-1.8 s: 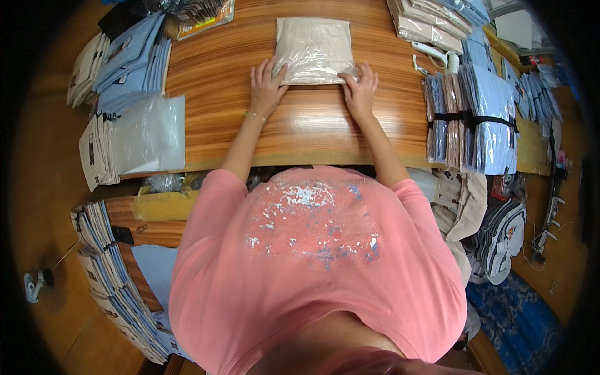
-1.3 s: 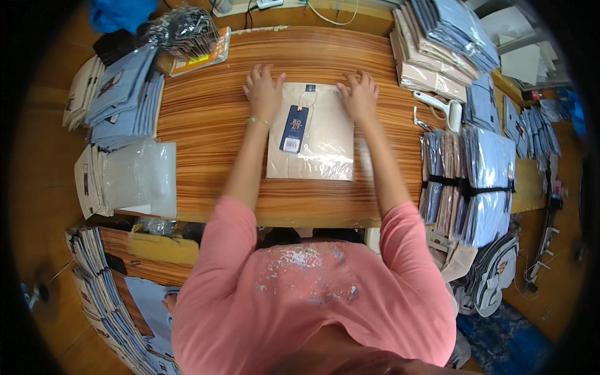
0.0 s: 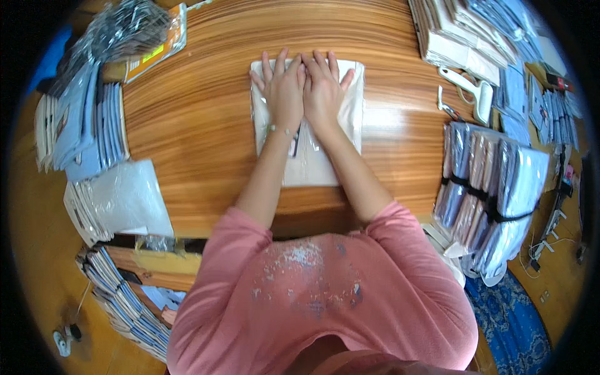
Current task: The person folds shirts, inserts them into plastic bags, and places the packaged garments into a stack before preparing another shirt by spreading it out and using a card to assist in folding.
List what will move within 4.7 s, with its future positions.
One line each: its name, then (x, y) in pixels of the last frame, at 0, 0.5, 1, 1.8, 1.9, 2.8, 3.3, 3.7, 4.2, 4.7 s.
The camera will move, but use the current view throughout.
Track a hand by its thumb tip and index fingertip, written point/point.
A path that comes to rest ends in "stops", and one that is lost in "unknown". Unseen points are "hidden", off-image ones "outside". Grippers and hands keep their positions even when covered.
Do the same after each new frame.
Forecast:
beige shirt in clear plastic bag: (307, 126) (307, 126) (310, 122) (313, 181) (309, 178) (298, 150) (200, 155) (205, 155) (224, 156) (38, 187)
left hand: (303, 66)/(300, 55) (295, 71)/(287, 53) (295, 66)/(288, 49) (246, 116)/(273, 106) (252, 146)/(269, 129) (270, 170)/(270, 145) (164, 151)/(166, 123) (187, 144)/(181, 124) (42, 139)/(45, 140) (33, 134)/(34, 130)
right hand: (304, 68)/(306, 54) (303, 80)/(307, 58) (303, 73)/(311, 53) (388, 112)/(359, 107) (360, 135)/(340, 129) (351, 127)/(342, 120) (296, 130)/(279, 106) (307, 91)/(314, 78) (249, 124)/(253, 115) unknown

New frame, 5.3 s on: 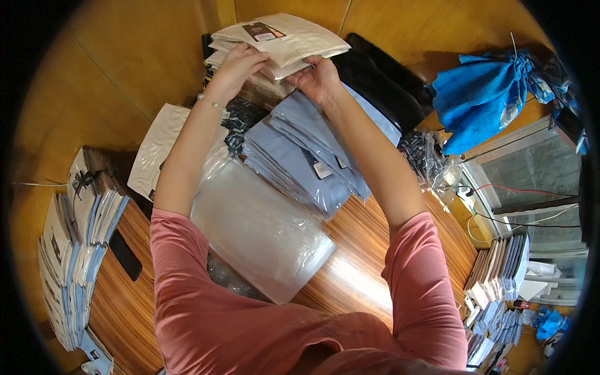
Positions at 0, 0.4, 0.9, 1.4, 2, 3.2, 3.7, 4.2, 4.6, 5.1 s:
beige shirt in clear plastic bag: (286, 71) (267, 71) hidden hidden hidden hidden hidden hidden hidden hidden
small bunch of bagged beige shirts: (280, 37) (268, 34) (265, 33) (273, 36) (254, 28) hidden hidden hidden hidden hidden
left hand: (260, 47)/(264, 47) (225, 36)/(221, 42) (238, 34)/(213, 50) (293, 72)/(242, 49) (262, 59)/(213, 41) outside outside outside outside outside
right hand: (309, 53)/(295, 48) (291, 45)/(285, 46) (302, 52)/(311, 50) (393, 307)/(396, 298) (382, 324)/(399, 313) outside outside outside outside outside

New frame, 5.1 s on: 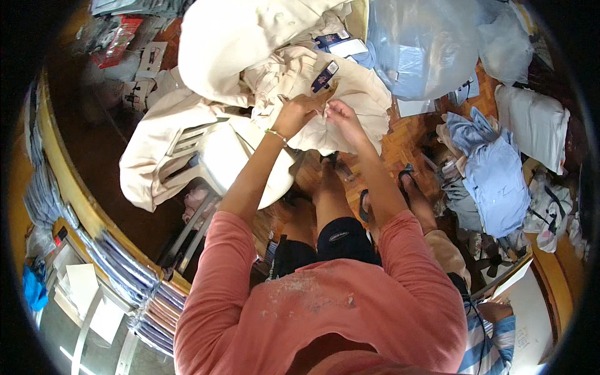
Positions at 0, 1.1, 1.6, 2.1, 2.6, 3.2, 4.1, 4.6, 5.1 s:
loose beige long-sleeved shirt: (319, 101) outside (207, 283) (211, 269) (212, 277) outside (251, 339) (251, 343) outside
left hand: (315, 113)/(320, 108) outside/(127, 374) (197, 280)/(195, 278) (202, 269)/(198, 265) (204, 291)/(198, 285) outside (275, 340)/(275, 340) (272, 342)/(270, 340) outside
right hand: (326, 109)/(326, 107) (133, 360)/(124, 354) (195, 266)/(191, 260) (200, 250)/(195, 248) (218, 255)/(214, 247) (194, 365)/(196, 362) (218, 314)/(218, 317) (201, 322)/(200, 318) outside

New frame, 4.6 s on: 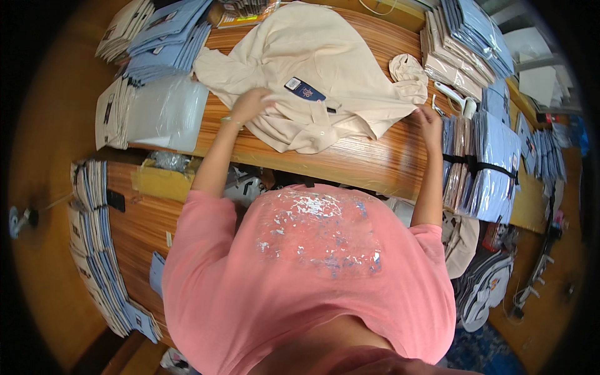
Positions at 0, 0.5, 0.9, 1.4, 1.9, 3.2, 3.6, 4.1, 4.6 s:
loose beige long-sleeved shirt: (307, 80) (301, 24) (336, 62) (390, 62) (340, 62) (312, 110) stops
left hand: (272, 102)/(271, 94) outside outside outside outside (249, 96)/(244, 83) (230, 68)/(225, 67) (213, 56)/(213, 58) (236, 57)/(233, 50)
right hand: (417, 109)/(416, 107) (520, 96)/(533, 80) (541, 108)/(532, 101) (559, 118)/(554, 115) (293, 150)/(283, 124) (394, 138)/(404, 124) (349, 27)/(351, 30) (405, 80)/(409, 77) (408, 82)/(413, 65)

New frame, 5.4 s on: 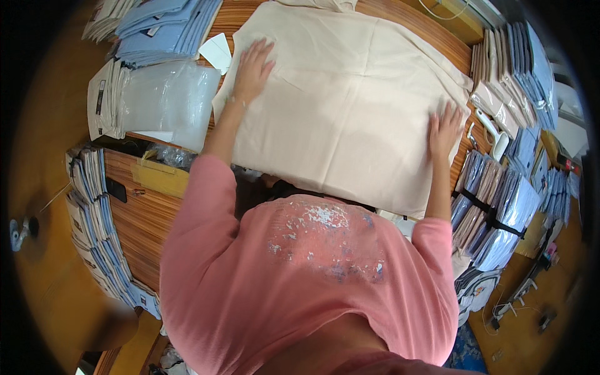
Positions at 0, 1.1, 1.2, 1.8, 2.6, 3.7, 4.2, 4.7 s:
grey cardboard folding sheet: hidden hidden hidden (336, 91) (292, 78) (290, 82) stops
left hand: (275, 62)/(274, 45) (150, 128)/(148, 126) (147, 128)/(145, 126) (245, 131)/(236, 115) (266, 118)/(257, 99) (258, 120)/(254, 101) (256, 119)/(251, 101) (256, 120)/(248, 102)
right hand: (434, 114)/(449, 102) (359, 153)/(360, 133) (356, 153)/(356, 134) (372, 127)/(376, 116) (321, 103)/(334, 82) (315, 114)/(327, 88) (315, 109)/(325, 87) (313, 113)/(323, 87)

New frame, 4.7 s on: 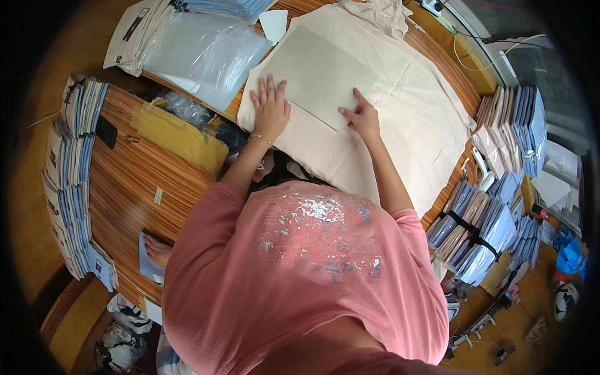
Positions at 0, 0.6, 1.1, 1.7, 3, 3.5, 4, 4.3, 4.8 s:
loose beige long-sleeved shirt: (364, 114) (364, 114) (361, 122) (385, 124) (376, 118) (360, 104) (351, 98) (360, 114) (368, 127)
left hand: (285, 101)/(284, 81) (286, 150)/(286, 146) (271, 137)/(278, 136) (298, 81)/(294, 55) (345, 105)/(351, 96) (284, 85)/(276, 71) (306, 92)/(303, 74) (286, 72)/(309, 88) (283, 80)/(294, 84)
right hand: (341, 111)/(355, 91) (371, 178)/(375, 181) (401, 237)/(403, 233) (446, 216)/(447, 209) (416, 185)/(431, 176) (321, 70)/(322, 62) (409, 43)/(405, 39) (429, 149)/(417, 138) (394, 164)/(398, 153)

